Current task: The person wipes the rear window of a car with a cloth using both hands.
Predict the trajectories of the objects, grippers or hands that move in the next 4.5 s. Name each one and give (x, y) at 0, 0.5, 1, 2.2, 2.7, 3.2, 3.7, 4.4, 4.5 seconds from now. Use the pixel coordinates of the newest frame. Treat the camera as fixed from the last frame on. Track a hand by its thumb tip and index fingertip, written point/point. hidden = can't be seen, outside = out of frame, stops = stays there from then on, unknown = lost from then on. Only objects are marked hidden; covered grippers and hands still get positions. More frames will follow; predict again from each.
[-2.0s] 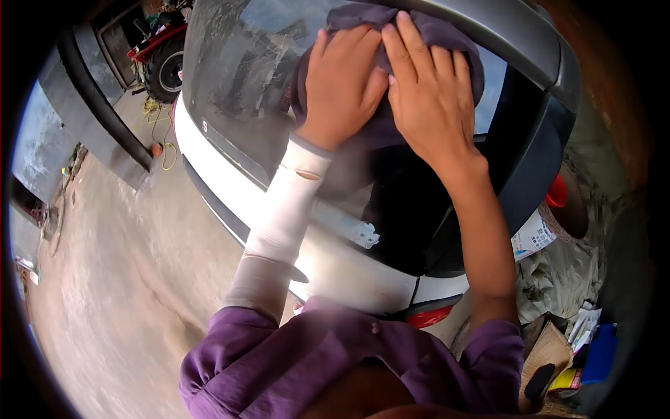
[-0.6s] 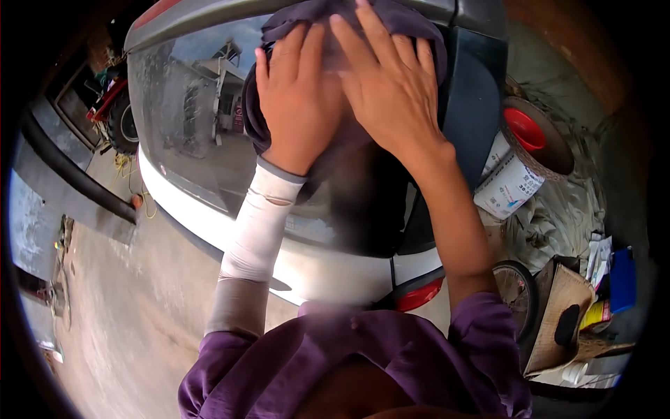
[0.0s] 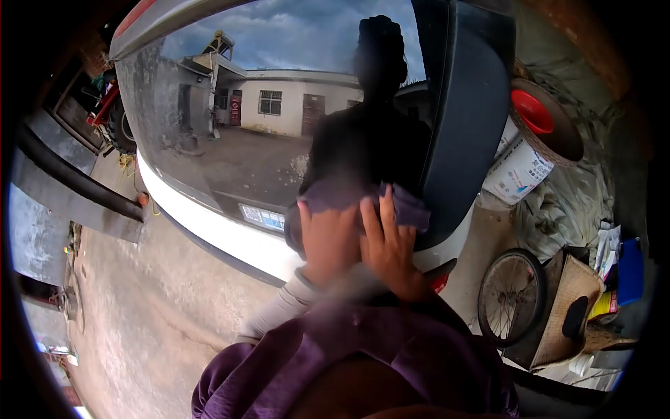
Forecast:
dark purple cloth: (356, 220) (351, 168) (360, 198) (375, 170) (379, 159) (383, 176) (373, 184) (362, 179) (363, 199)
left hand: (357, 232)/(349, 197) (357, 173)/(352, 129) (350, 210)/(340, 171) (354, 176)/(361, 130) (359, 159)/(368, 112) (368, 183)/(376, 138) (348, 198)/(353, 153) (336, 193)/(333, 150) (338, 210)/(335, 172)
right hand: (363, 228)/(365, 198) (376, 171)/(373, 127) (374, 209)/(371, 184) (388, 177)/(391, 127) (391, 161)/(398, 109) (396, 186)/(403, 139) (380, 194)/(375, 145) (372, 189)/(361, 140) (368, 211)/(365, 167)

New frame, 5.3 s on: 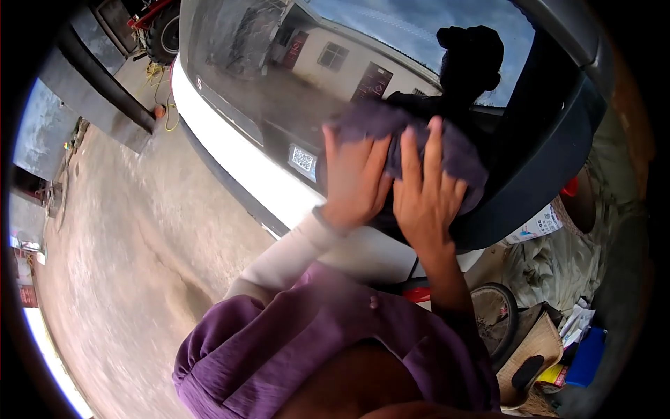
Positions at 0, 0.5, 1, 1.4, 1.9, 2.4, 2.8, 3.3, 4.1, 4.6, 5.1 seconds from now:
dark purple cloth: (404, 160) (406, 87) (320, 101) (297, 164) (442, 53) (432, 192) (458, 143) (419, 20) (349, 88) (498, 71) (418, 186)
left hand: (386, 168)/(388, 132) (401, 78)/(418, 48) (303, 99)/(289, 69) (288, 164)/(276, 141) (411, 24)/outside (414, 182)/(440, 174) (459, 145)/(491, 128) (410, 6)/outside (329, 77)/(313, 49) (526, 73)/(544, 52) (424, 195)/(434, 176)
right hand: (406, 167)/(408, 129) (425, 87)/(426, 49) (307, 91)/(298, 70) (285, 155)/(275, 137) (463, 39)/(460, 4) (439, 202)/(444, 179) (472, 168)/(482, 139) (427, 36)/outside (351, 101)/(338, 69) (510, 102)/(531, 66) (430, 207)/(440, 181)

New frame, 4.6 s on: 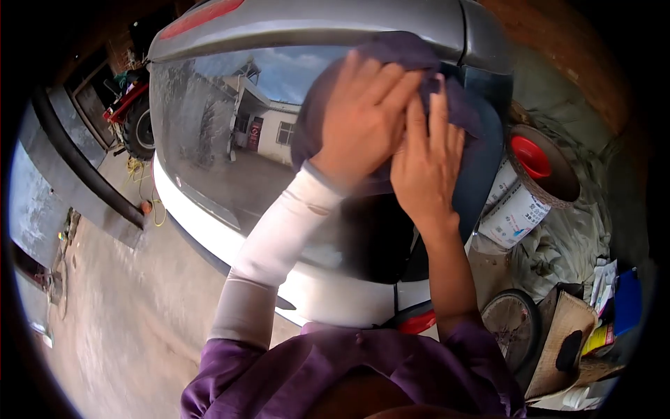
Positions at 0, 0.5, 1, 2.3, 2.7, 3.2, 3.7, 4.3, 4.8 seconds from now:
dark purple cloth: (385, 112) (368, 229) (388, 138) (389, 135) (378, 165) (341, 164) (264, 172) (311, 169) (371, 241)
left hand: (408, 101)/(416, 74) (376, 235)/(378, 216) (402, 135)/(411, 99) (388, 133)/(393, 94) (386, 167)/(389, 134) (344, 163)/(344, 136) (263, 162)/(252, 149) (315, 161)/(308, 145) (390, 249)/(388, 239)
right hand: (408, 131)/(412, 92) (384, 243)/(384, 219) (399, 155)/(408, 117) (407, 155)/(405, 110) (391, 185)/(397, 147) (354, 179)/(353, 144) (269, 180)/(253, 157) (324, 183)/(308, 157) (385, 256)/(391, 235)

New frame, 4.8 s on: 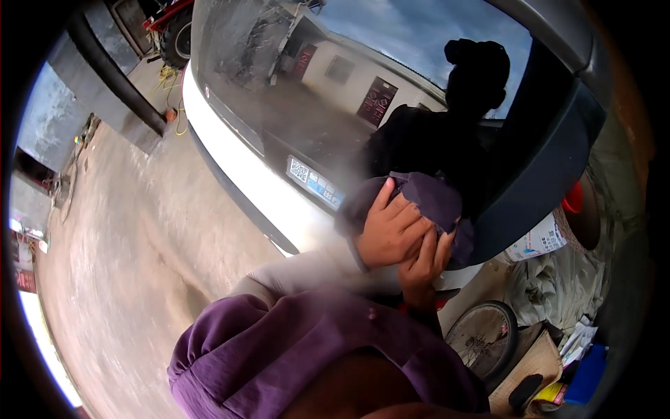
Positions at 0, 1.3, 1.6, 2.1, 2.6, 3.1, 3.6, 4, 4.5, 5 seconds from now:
dark purple cloth: (408, 215) (297, 177) (345, 158) (385, 231) (457, 159) (417, 214) (451, 178) (453, 168) (456, 166) (467, 163)
left hand: (426, 231)/(428, 219) (307, 176)/(288, 150) (342, 153)/(332, 124) (398, 240)/(406, 223) (467, 163)/(475, 129) (410, 225)/(425, 196) (440, 180)/(458, 140) (441, 171)/(458, 130) (443, 162)/(460, 122) (465, 180)/(484, 139)
right hand: (419, 237)/(432, 216) (300, 180)/(277, 144) (348, 177)/(340, 146) (395, 244)/(396, 232) (449, 182)/(467, 148) (416, 230)/(426, 209) (447, 195)/(463, 160) (456, 185)/(469, 150) (462, 200)/(485, 169) (477, 170)/(501, 135)

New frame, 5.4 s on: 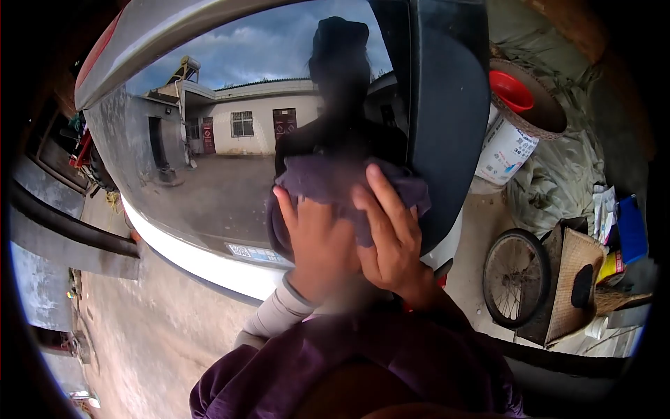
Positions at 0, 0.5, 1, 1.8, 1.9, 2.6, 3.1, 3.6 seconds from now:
dark purple cloth: (348, 209) (338, 202) (299, 122) (193, 170) (199, 195) (231, 158) (327, 112) (338, 85)
left hand: (358, 224)/(348, 184) (362, 213)/(337, 181) (320, 116)/(308, 66) (197, 167)/(163, 150) (211, 191)/(171, 172) (233, 148)/(195, 111) (339, 111)/(327, 70) (342, 80)/(327, 35)
right hand: (360, 227)/(355, 186) (338, 227)/(331, 186) (325, 109)/(335, 39) (180, 172)/(158, 139) (200, 192)/(172, 166) (214, 166)/(195, 107) (333, 105)/(362, 36) (335, 75)/(366, 2)

